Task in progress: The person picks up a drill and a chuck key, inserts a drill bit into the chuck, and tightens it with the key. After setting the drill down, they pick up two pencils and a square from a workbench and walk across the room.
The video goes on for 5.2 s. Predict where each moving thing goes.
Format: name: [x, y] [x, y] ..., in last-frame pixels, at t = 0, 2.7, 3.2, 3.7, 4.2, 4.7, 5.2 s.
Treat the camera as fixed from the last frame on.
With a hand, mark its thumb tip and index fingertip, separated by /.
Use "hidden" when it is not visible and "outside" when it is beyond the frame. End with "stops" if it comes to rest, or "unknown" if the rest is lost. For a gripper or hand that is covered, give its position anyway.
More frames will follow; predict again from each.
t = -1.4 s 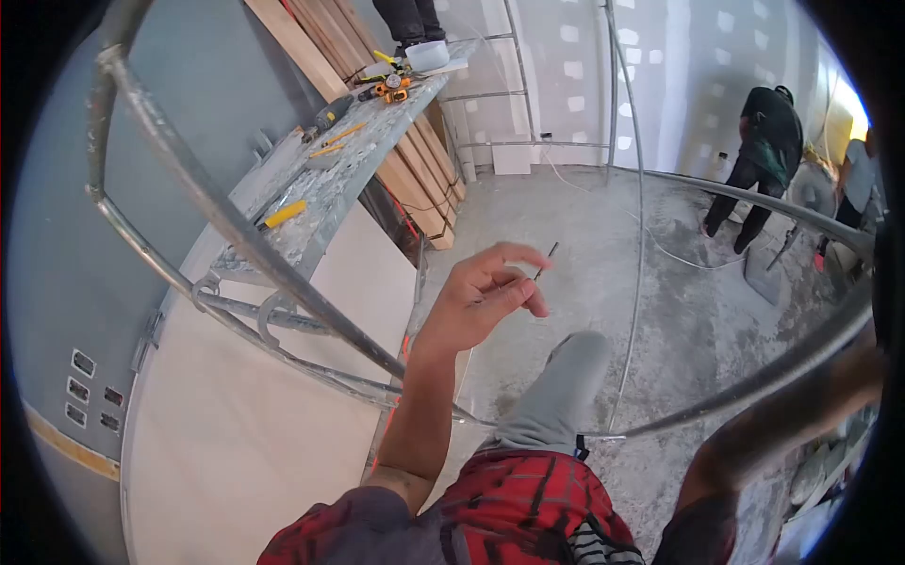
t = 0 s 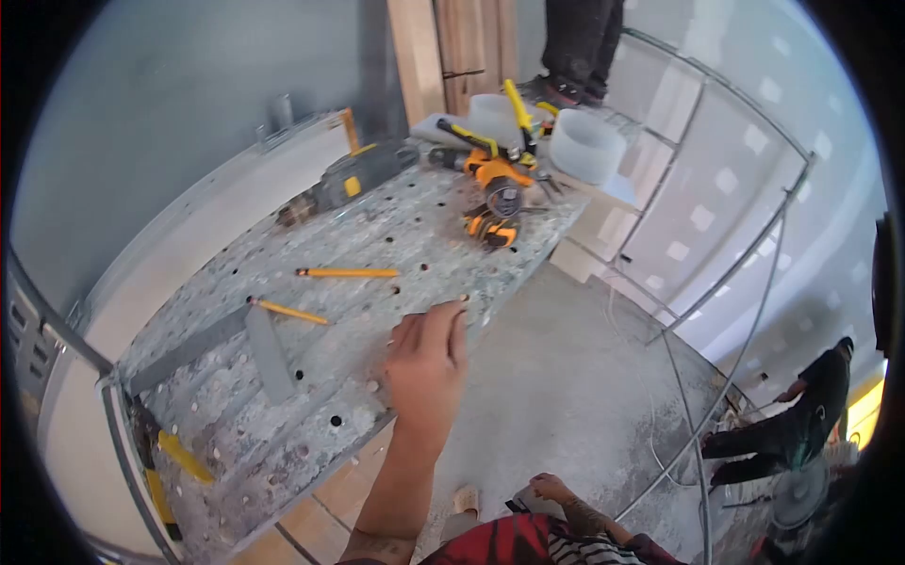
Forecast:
gray corded drill: [353, 177] hidden [769, 404] [721, 469] [702, 476] [697, 488] [713, 491]
black chuck key: hidden hidden hidden hidden [473, 349] [442, 325] [342, 329]

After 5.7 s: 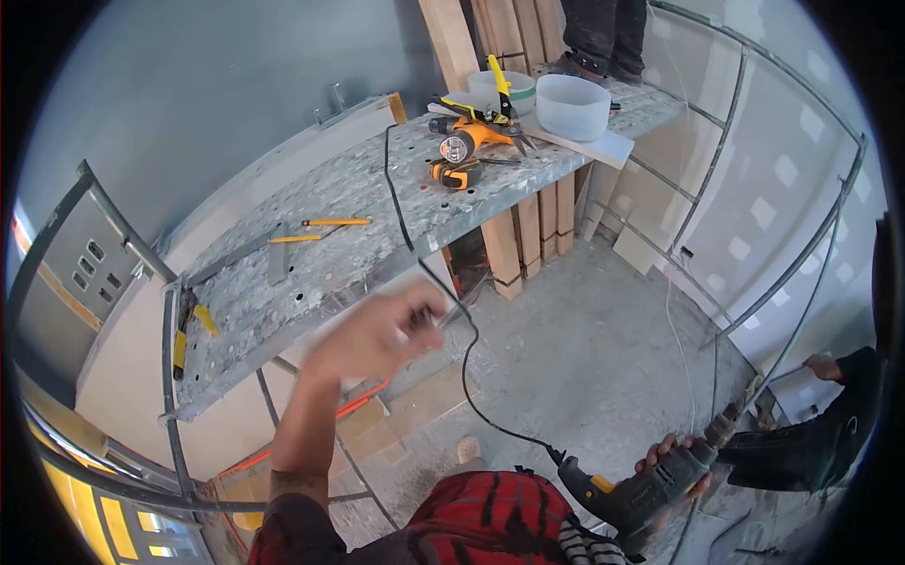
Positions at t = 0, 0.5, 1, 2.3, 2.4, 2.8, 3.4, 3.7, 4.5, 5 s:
gray corded drill: [651, 490] [620, 443] [607, 453] [560, 440] [560, 440] [556, 440] stops
black chuck key: [421, 319] [582, 411] [612, 398] [573, 380] [574, 381] [570, 388] [559, 350] [564, 358] [570, 370] [569, 369]
thin silver drill bit: hidden hidden [637, 351] [593, 352] [593, 350] [589, 353] [582, 336] [603, 344] [606, 345] [606, 351]
left hand: [427, 341]/[446, 315] [546, 402]/[570, 407] [586, 395]/[592, 385] [548, 389]/[565, 390] [548, 388]/[562, 390] [563, 417]/[557, 389] [564, 350]/[562, 304] [568, 349]/[571, 314] [552, 373]/[573, 359] [555, 375]/[567, 363]
right hand: [709, 474]/[686, 442] [659, 410]/[623, 403] [640, 421]/[597, 413] [606, 403]/[561, 391] [603, 399]/[557, 390] [596, 404]/[561, 387] [575, 409]/[559, 371] [564, 436]/[573, 369] [606, 392]/[570, 381] [606, 394]/[568, 385]

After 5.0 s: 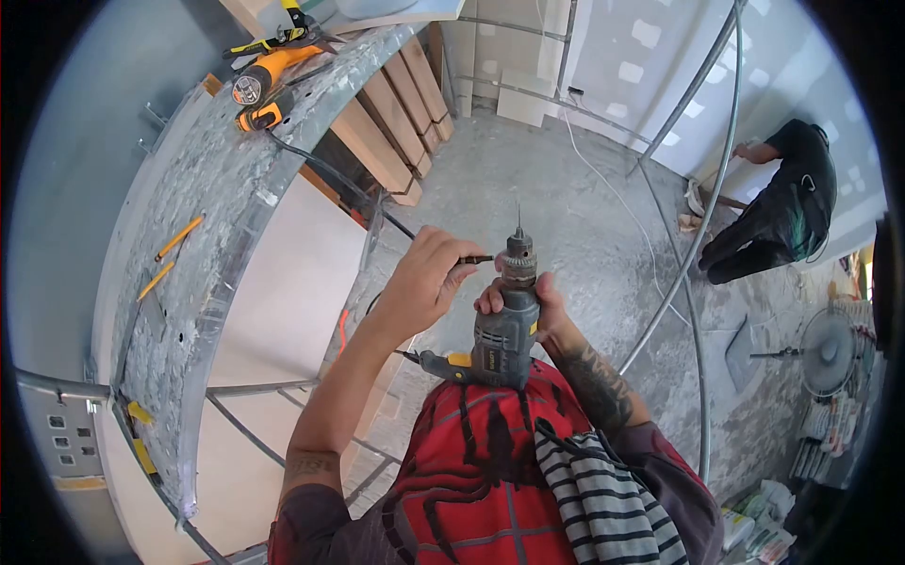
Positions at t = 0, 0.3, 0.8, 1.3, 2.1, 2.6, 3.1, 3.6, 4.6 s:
gray corded drill: [505, 336] [503, 338] [501, 337] [495, 340] [484, 330] [488, 327] [482, 325] [477, 328] [468, 325]
black chuck key: [477, 260] [493, 262] [468, 275] [464, 301] [434, 262] [455, 278] [451, 293] [434, 293] [414, 281]
thin silver drill bit: [519, 216] [514, 220] [496, 224] [482, 236] [461, 220] [475, 221] [452, 229] [442, 232] [429, 228]
left hand: [468, 271]/[475, 252] [476, 280]/[486, 267] [455, 294]/[473, 270] [449, 303]/[450, 279] [428, 249]/[434, 290] [440, 282]/[453, 258] [423, 272]/[437, 258] [427, 297]/[421, 271] [405, 271]/[410, 253]
right hand: [543, 265]/[493, 272] [544, 259]/[495, 280] [531, 264]/[473, 289] [520, 271]/[472, 296] [486, 281]/[467, 270] [512, 272]/[470, 278] [495, 269]/[454, 266] [480, 270]/[448, 271] [449, 282]/[451, 276]

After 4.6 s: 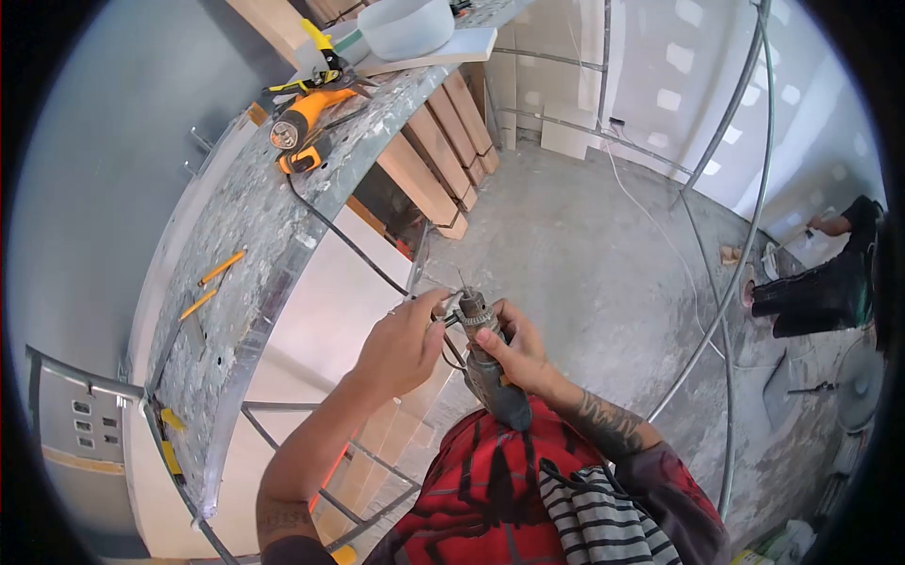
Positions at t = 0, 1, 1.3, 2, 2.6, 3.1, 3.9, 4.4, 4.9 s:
gray corded drill: [493, 374] [453, 311] [494, 295] [518, 250] [536, 229] [546, 228] [549, 218] [547, 219] [548, 211]
black chuck key: [448, 323] [422, 283] [416, 274] stops
dark drill bit: [201, 326] [201, 326] hidden hidden hidden hidden hidden hidden [509, 135]
thin silver drill bit: [461, 278] [452, 222] [473, 216] [313, 210] [195, 216] hidden hidden hidden hidden
left hand: [434, 322]/[441, 303] [397, 268]/[385, 287] [462, 231]/[458, 226] [379, 12]/[370, 16] [194, 219]/[193, 217] [222, 261]/[220, 262] [205, 254]/[205, 247] [228, 274]/[227, 268] [504, 159]/[501, 147]
right hand: [477, 332]/[481, 325] [461, 270]/[449, 274] [498, 243]/[478, 252] [511, 230]/[496, 239] [529, 181]/[513, 210] [546, 182]/[526, 209] [550, 180]/[529, 200] [547, 180]/[523, 201] [541, 190]/[523, 211]

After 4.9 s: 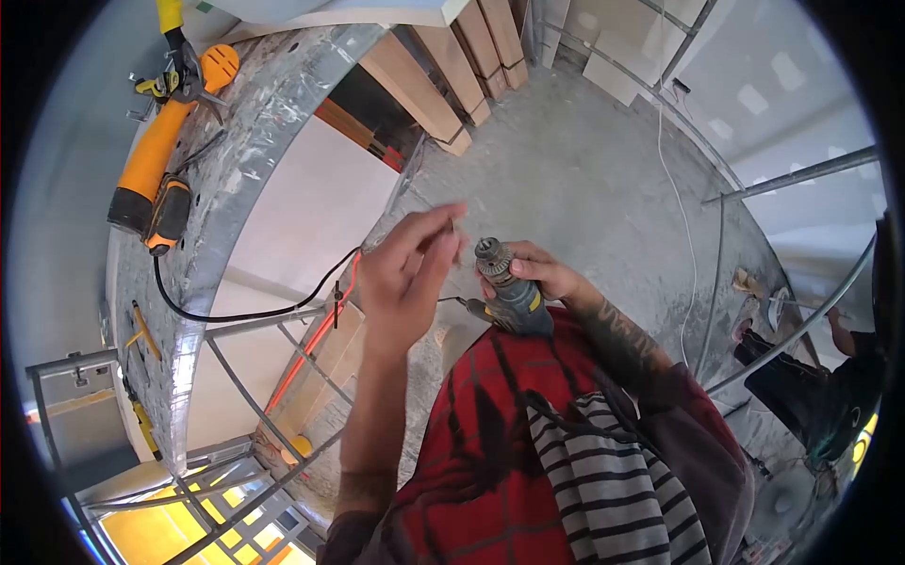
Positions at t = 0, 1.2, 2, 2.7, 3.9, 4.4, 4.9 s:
gray corded drill: [515, 297] [504, 296] [511, 290] [458, 391] [468, 423] [488, 480] [609, 425]
dark drill bit: [455, 229] [452, 238] [529, 171] [471, 318] [546, 344] [592, 400] [658, 379]
left hand: [446, 249]/[449, 219] [453, 245]/[452, 232] [489, 271]/[481, 227] [465, 297]/[476, 308] [428, 460]/[445, 383] [349, 320]/[337, 294] [291, 360]/[269, 350]
right hand: [515, 265]/[482, 275] [491, 283]/[468, 271] [548, 211]/[503, 222] [502, 344]/[460, 336] [540, 401]/[503, 368] [581, 457]/[530, 438] [620, 434]/[584, 423]

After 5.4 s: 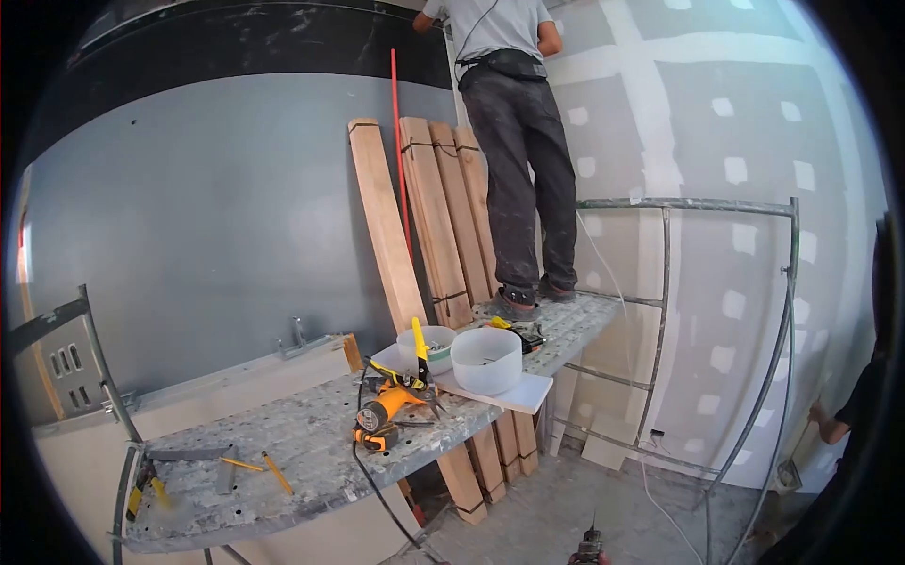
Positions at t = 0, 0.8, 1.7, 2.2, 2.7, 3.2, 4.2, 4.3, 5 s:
black chuck key: hidden outside [471, 557] outside [462, 561] [467, 554] outside outside [508, 543]
dark drill bit: [613, 527] [587, 536] [492, 540] [480, 552] [488, 549] [501, 546] [553, 549] [563, 549] [545, 528]

